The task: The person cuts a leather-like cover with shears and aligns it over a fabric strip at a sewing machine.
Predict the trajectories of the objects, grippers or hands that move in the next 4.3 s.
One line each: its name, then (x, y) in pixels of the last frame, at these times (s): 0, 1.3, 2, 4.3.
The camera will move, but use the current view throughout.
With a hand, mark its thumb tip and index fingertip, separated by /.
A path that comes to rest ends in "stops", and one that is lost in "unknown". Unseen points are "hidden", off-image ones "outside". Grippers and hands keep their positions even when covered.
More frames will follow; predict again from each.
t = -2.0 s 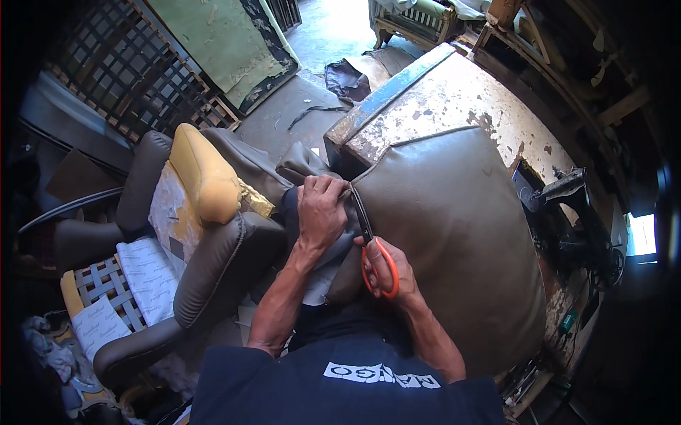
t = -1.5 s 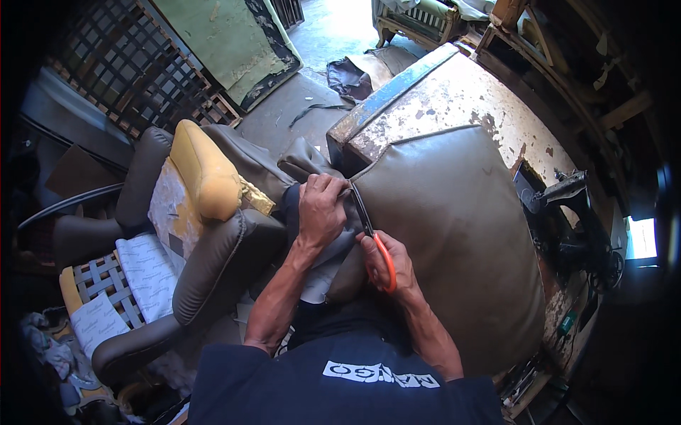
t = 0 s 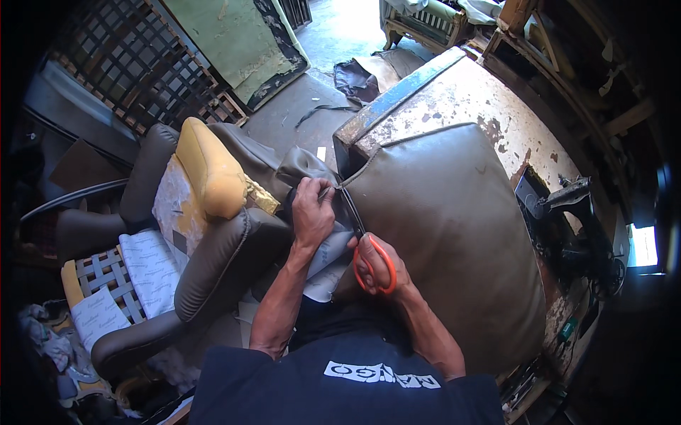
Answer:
orange-handled shears: (365, 242) (348, 235) (349, 241) (549, 284)
leather cover with white printed strip: (325, 244) (316, 240) (302, 217) (282, 241)
left hand: (329, 189)/(327, 185) (312, 183)/(309, 179) (264, 163)/(262, 163) (307, 261)/(304, 258)
right hand: (365, 236)/(351, 249) (347, 224)/(332, 241) (336, 250)/(338, 253) (265, 148)/(273, 127)

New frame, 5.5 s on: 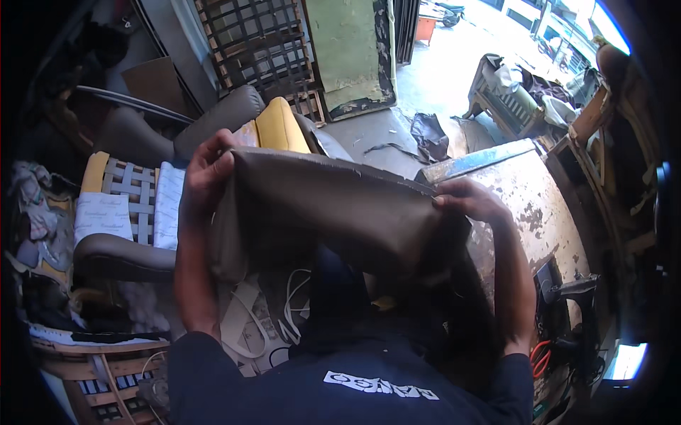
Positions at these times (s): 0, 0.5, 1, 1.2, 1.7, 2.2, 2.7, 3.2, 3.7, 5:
leather cover with white printed strip: (335, 218) (282, 190) (293, 222) (287, 221) (283, 219) (270, 229) (250, 198) (252, 183) (257, 169) (160, 136)
piped brown leather panel: (325, 143) (346, 172) (352, 181) (348, 175) (346, 153) (306, 140) (309, 222) (288, 248) (292, 241) (118, 216)
left hand: (231, 163)/(240, 161) (190, 223)/(213, 207) (216, 271)/(227, 267) (211, 273)/(223, 270) (218, 274)/(231, 270) (215, 277)/(226, 266) (226, 262)/(235, 251) (221, 259)/(231, 253) (229, 243)/(225, 240) unknown
right hand: (433, 199)/(435, 202) (284, 55)/(278, 49) (354, 236)/(373, 217) (355, 235)/(372, 211) (375, 174)/(375, 169) (307, 175)/(305, 160) (262, 246)/(251, 233) (251, 252)/(243, 235) (251, 241)/(245, 221) (316, 269)/(298, 230)

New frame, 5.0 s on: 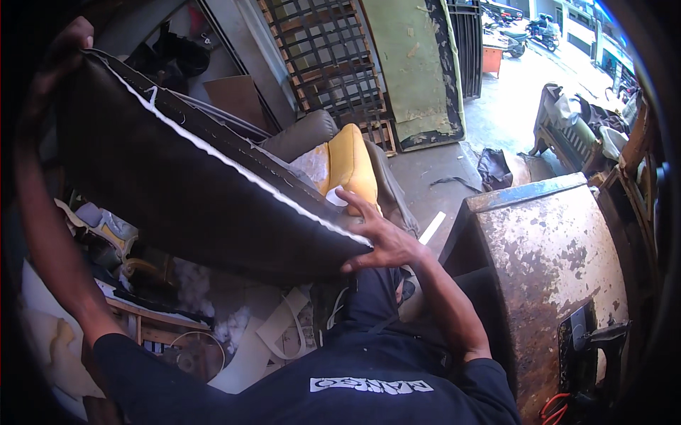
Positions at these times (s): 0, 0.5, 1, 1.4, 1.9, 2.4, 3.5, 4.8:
leather cover with white printed strip: (234, 143) (223, 197) (425, 46) (550, 243) (562, 272) (566, 280) stops
piped brown leather panel: (191, 197) (180, 245) (380, 104) (519, 175) (575, 193) stops
right hand: (347, 271)/(339, 237) (352, 310)/(345, 286) (581, 148)/(585, 145) (551, 289)/(563, 278) (534, 334)/(544, 331) (463, 386)/(461, 381) (421, 410)/(421, 411) (475, 374)/(485, 361)

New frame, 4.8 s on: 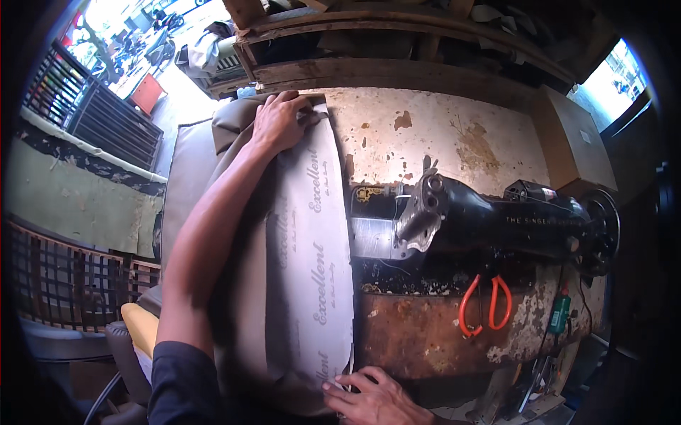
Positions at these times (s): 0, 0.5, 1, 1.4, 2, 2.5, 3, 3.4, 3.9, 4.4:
left hand: (310, 117)/(308, 107) (293, 99)/(301, 87) (307, 102)/(315, 95) (316, 103)/(320, 97) (315, 107)/(317, 101) (314, 106)/(316, 100) (317, 106)/(318, 102) (309, 114)/(310, 93) (296, 102)/(298, 75) (298, 101)/(318, 74)
right hand: (337, 416)/(329, 401) (330, 410)/(326, 402) (314, 414)/(307, 410) (310, 403)/(308, 401) (315, 402)/(309, 399) (317, 399)/(312, 395) (316, 396)/(314, 391) (315, 398)/(314, 393) stops

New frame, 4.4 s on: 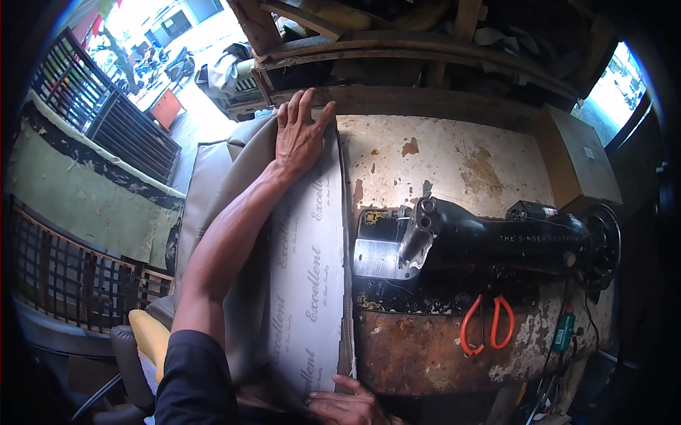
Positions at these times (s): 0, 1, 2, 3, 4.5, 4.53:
leather cover with white printed strip: (289, 260) (287, 257) (290, 260) (289, 266) (308, 370) (307, 371)
piped brown leather panel: (208, 186) (208, 186) (208, 186) (206, 187) (213, 287) (211, 289)
left hand: (315, 126)/(333, 101) (317, 129)/(319, 121) (327, 133)/(330, 130) (327, 154)/(335, 142) (369, 256)/(380, 229) (372, 262)/(383, 235)
right hand: (316, 412)/(312, 409) (318, 412)/(313, 408) (322, 412)/(317, 406) (330, 417)/(323, 410) outside outside

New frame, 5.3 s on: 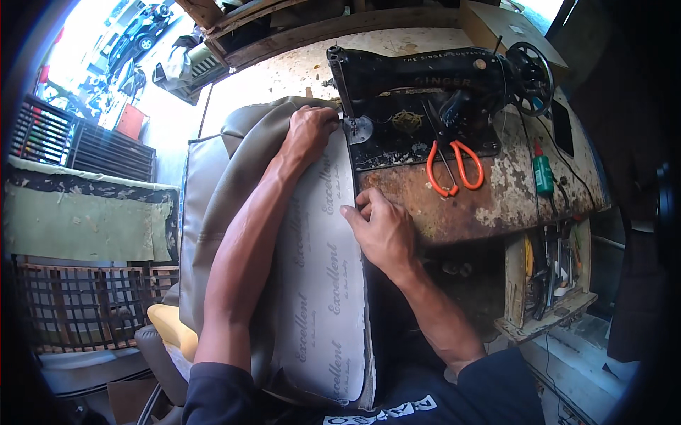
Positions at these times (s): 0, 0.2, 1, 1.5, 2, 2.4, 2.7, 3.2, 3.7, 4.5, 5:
leather cover with white printed strip: (300, 250) (303, 244) (300, 241) (302, 247) (308, 243) (314, 237) (316, 239) (319, 239) (320, 236) stops
piped brown leather panel: (204, 197) (206, 193) (204, 188) (208, 192) (216, 188) stops
sewing machine handwheel: (529, 79) (529, 79) (529, 79) (529, 79) (529, 79) (529, 79) (529, 79) (529, 79) (529, 79) (541, 87) (537, 85)
left hand: (336, 122)/(334, 120) (336, 123)/(337, 118) (330, 134)/(338, 122) (342, 159)/(352, 135) (348, 159)/(355, 132) (353, 156)/(359, 131) (351, 160)/(356, 133) (353, 161)/(358, 133) (354, 159)/(363, 128) (354, 163)/(363, 131) (354, 167)/(362, 135)
right hand: (345, 208)/(361, 202) (345, 211)/(360, 204) (346, 211)/(360, 203) (355, 230)/(366, 221) (364, 217)/(374, 213) (368, 204)/(375, 200) (386, 134)/(389, 125) (382, 162)/(383, 160) (376, 168)/(376, 166) (541, 48)/(539, 57) (544, 55)/(532, 66)

